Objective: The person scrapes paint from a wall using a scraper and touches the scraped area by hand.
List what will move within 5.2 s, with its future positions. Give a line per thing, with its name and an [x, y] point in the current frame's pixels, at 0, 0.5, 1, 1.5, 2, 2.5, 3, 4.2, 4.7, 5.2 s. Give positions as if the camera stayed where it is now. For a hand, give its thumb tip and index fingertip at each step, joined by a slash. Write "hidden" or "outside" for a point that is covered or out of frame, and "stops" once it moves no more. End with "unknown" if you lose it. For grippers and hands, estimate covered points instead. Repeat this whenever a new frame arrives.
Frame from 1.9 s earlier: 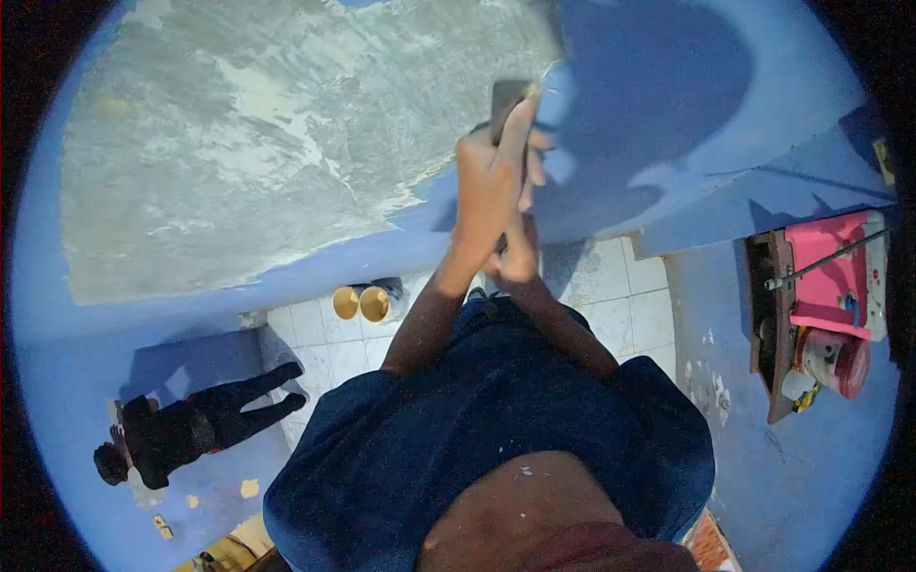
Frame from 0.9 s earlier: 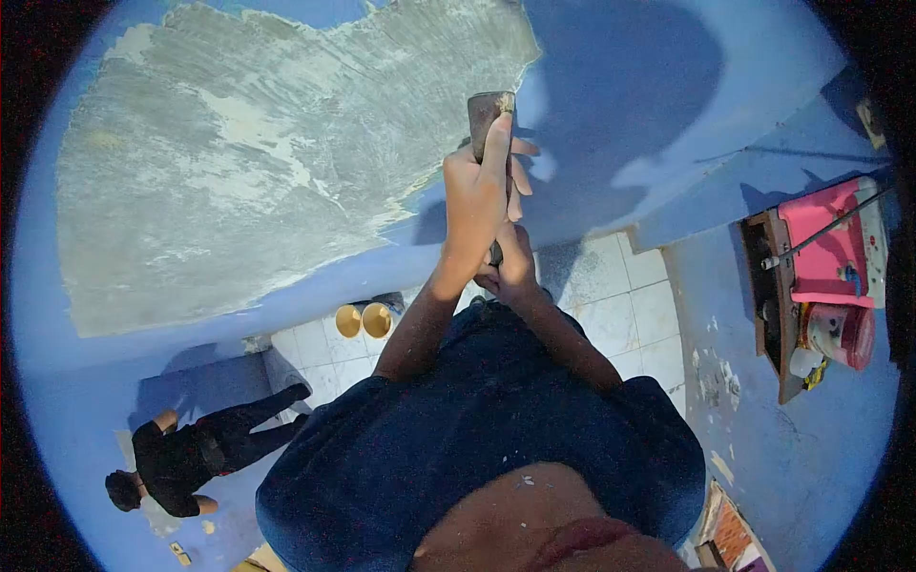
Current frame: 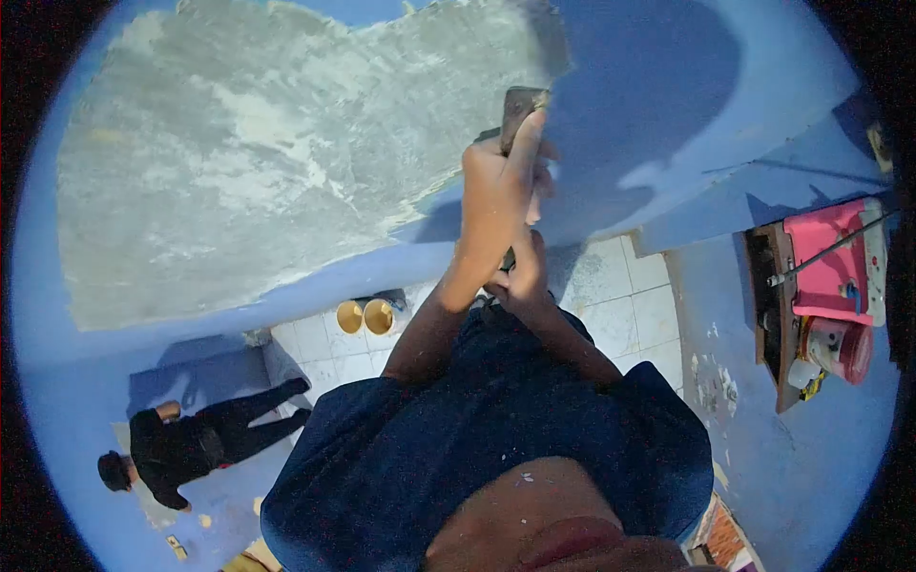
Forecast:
metal paint scraper with black handle: [518, 169] [515, 181] [533, 163] [529, 183] [516, 196] [510, 205] [502, 200] [519, 198] [526, 205] [535, 213]
left hand: [537, 116]/[552, 161] [536, 130]/[552, 174] [555, 101]/[570, 154] [529, 116]/[565, 162] [492, 143]/[508, 201] [520, 152]/[542, 190] [516, 149]/[528, 197] [528, 133]/[540, 176] [527, 146]/[547, 190] [516, 162]/[552, 183]
right hand: [470, 266]/[489, 219] [509, 236]/[498, 265] [534, 205]/[512, 252] [536, 221]/[521, 275] [533, 234]/[524, 285] [522, 231]/[495, 268] [504, 233]/[479, 270] [509, 235]/[507, 242] [532, 232]/[525, 271] [549, 235]/[539, 271]

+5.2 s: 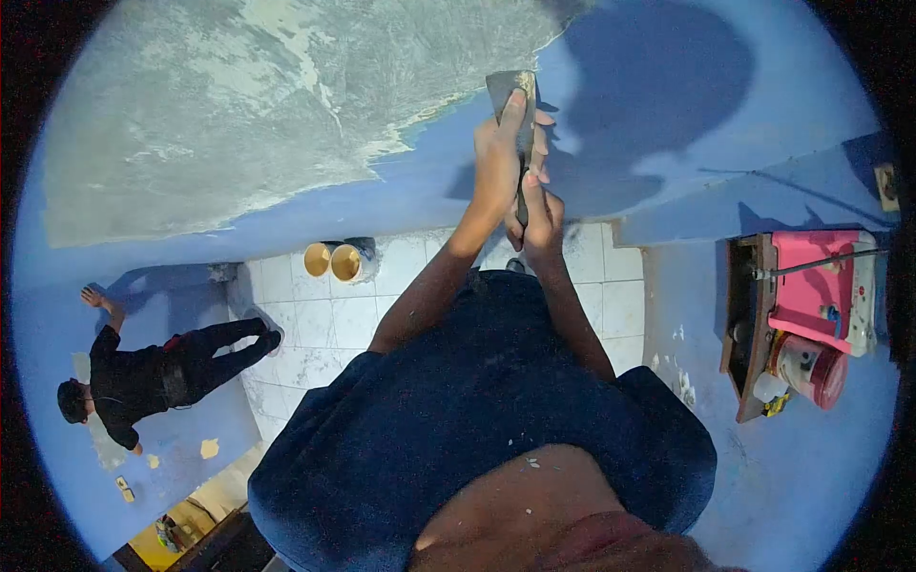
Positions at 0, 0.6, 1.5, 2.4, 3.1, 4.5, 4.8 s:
metal paint scraper with black handle: [524, 152] [531, 143] [532, 154] [541, 147] [541, 157] [554, 168] [553, 179]
left hand: [514, 94]/[547, 125] [522, 86]/[552, 121] [526, 86]/[557, 123] [529, 84]/[562, 126] [529, 99]/[557, 138] [403, 317]/[407, 325] [393, 315]/[400, 319]
right hand: [535, 179]/[518, 215] [533, 176]/[521, 204] [530, 175]/[521, 194] [547, 177]/[542, 211] [544, 193]/[541, 225] [534, 211]/[541, 198] [542, 209]/[542, 231]

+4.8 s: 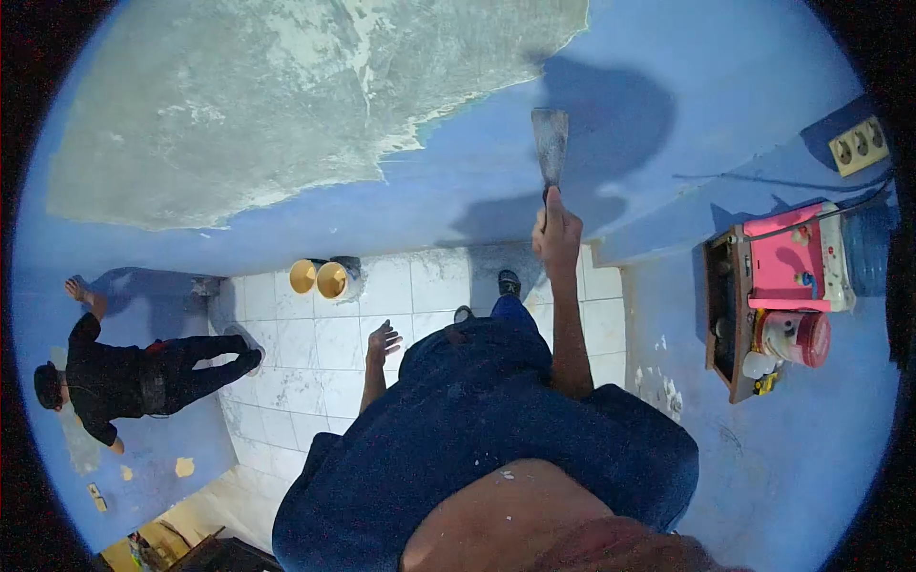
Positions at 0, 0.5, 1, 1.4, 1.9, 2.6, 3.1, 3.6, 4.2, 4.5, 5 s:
metal paint scraper with black handle: [551, 170] [537, 144] [467, 235] [485, 254] [577, 157] [661, 53] [595, 37] [551, 69] [504, 73] [505, 79] [550, 47]
left hand: [386, 320]/[392, 326] [401, 348]/[406, 353] [401, 289]/[385, 278] [442, 224]/[446, 230] [508, 162]/[519, 163] [321, 87]/[266, 91] [312, 94]/[265, 94] [279, 112]/[243, 112] [280, 120]/[245, 117] stops
right hand: [543, 194]/[542, 217] [530, 164]/[533, 194] [483, 255]/[489, 241] [505, 258]/[512, 254] [692, 140]/[644, 156] outside/[653, 23] [683, 57]/[638, 77] [595, 45]/[582, 76] [531, 68]/[542, 105] [554, 74]/[551, 108] [571, 34]/[573, 66]

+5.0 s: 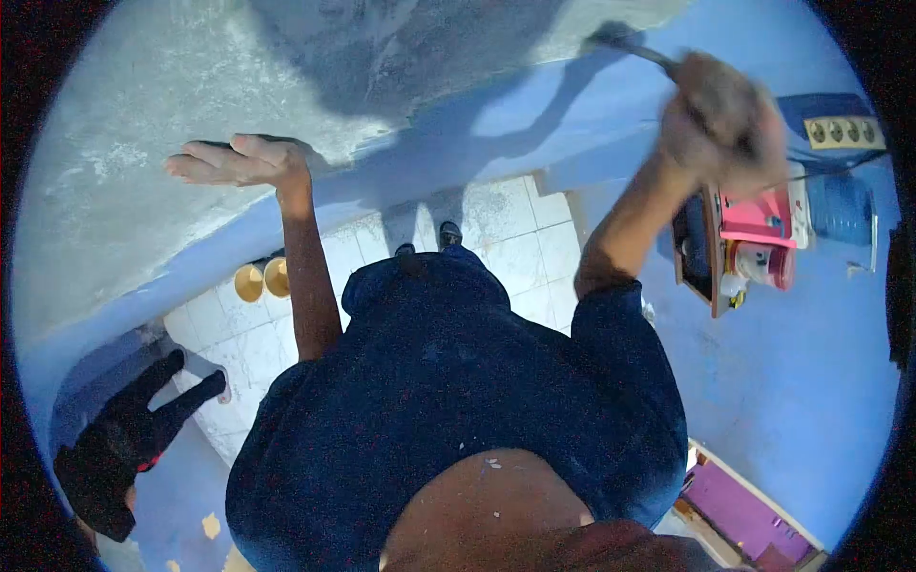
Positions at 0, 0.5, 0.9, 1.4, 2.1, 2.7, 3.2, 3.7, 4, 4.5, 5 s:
metal paint scraper with black handle: [670, 67] [715, 83] [797, 147] [786, 102] [806, 116] [825, 121] [821, 91] [837, 91] [800, 64] [834, 86] hidden
right hand: [704, 71]/[690, 97] [782, 148]/[743, 143] [848, 263]/[818, 235] [848, 183]/[819, 170] [873, 198]/[840, 189] unknown

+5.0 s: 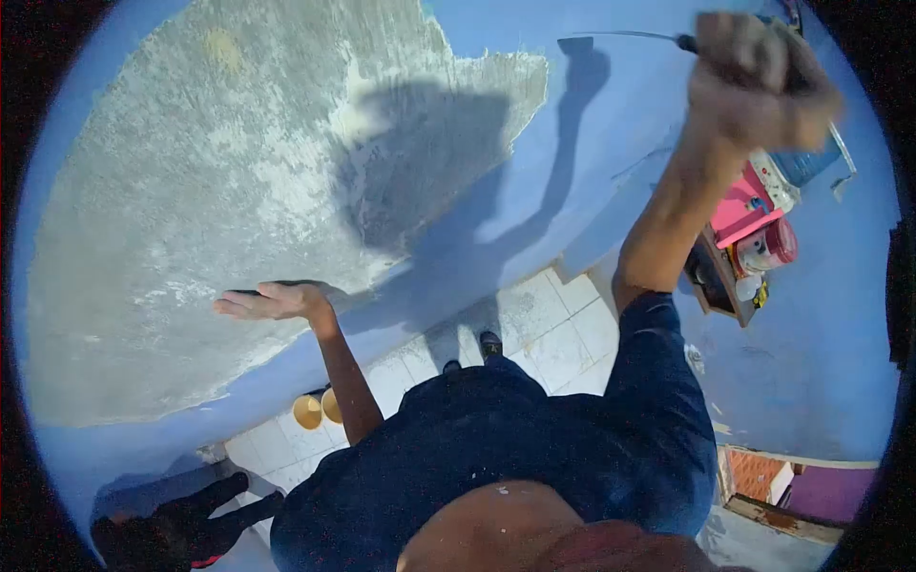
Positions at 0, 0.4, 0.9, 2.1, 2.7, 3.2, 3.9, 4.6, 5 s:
metal paint scraper with black handle: [684, 41] [669, 40] [633, 26] [523, 19] outside [638, 118] [495, 281] [499, 165] [492, 148]
left hand: [260, 284]/[222, 292] [260, 277]/[223, 287] [256, 284]/[221, 291] [263, 290]/[227, 296] [261, 288]/[224, 292] [263, 287]/[226, 293] [441, 265]/[474, 257] [437, 95]/[516, 110] [426, 70]/[496, 79]
right hand: [751, 6]/[731, 39] [783, 42]/[740, 60] unknown

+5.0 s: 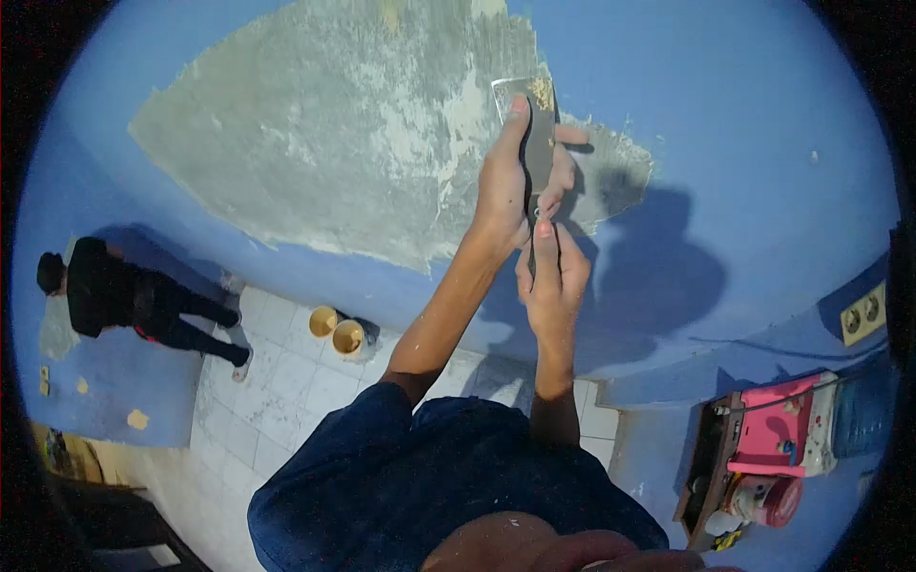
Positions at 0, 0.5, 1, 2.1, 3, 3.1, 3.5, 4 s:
metal paint scraper with black handle: [537, 193] [519, 156] [512, 175] [421, 274] [426, 284] [425, 285] [418, 288] [420, 296]
left hand: [513, 102]/[579, 142] [508, 61]/[566, 114] [511, 77]/[562, 133] [416, 206]/[456, 248] [426, 223]/[458, 261] [424, 225]/[456, 262] [417, 227]/[450, 263] [420, 235]/[452, 269]
right hand: [547, 221]/[530, 257] [530, 198]/[501, 229] [524, 212]/[495, 243] [476, 545]/[407, 547] [502, 531]/[431, 517] [504, 533]/[429, 514] [479, 530]/[423, 514] [440, 529]/[429, 520]

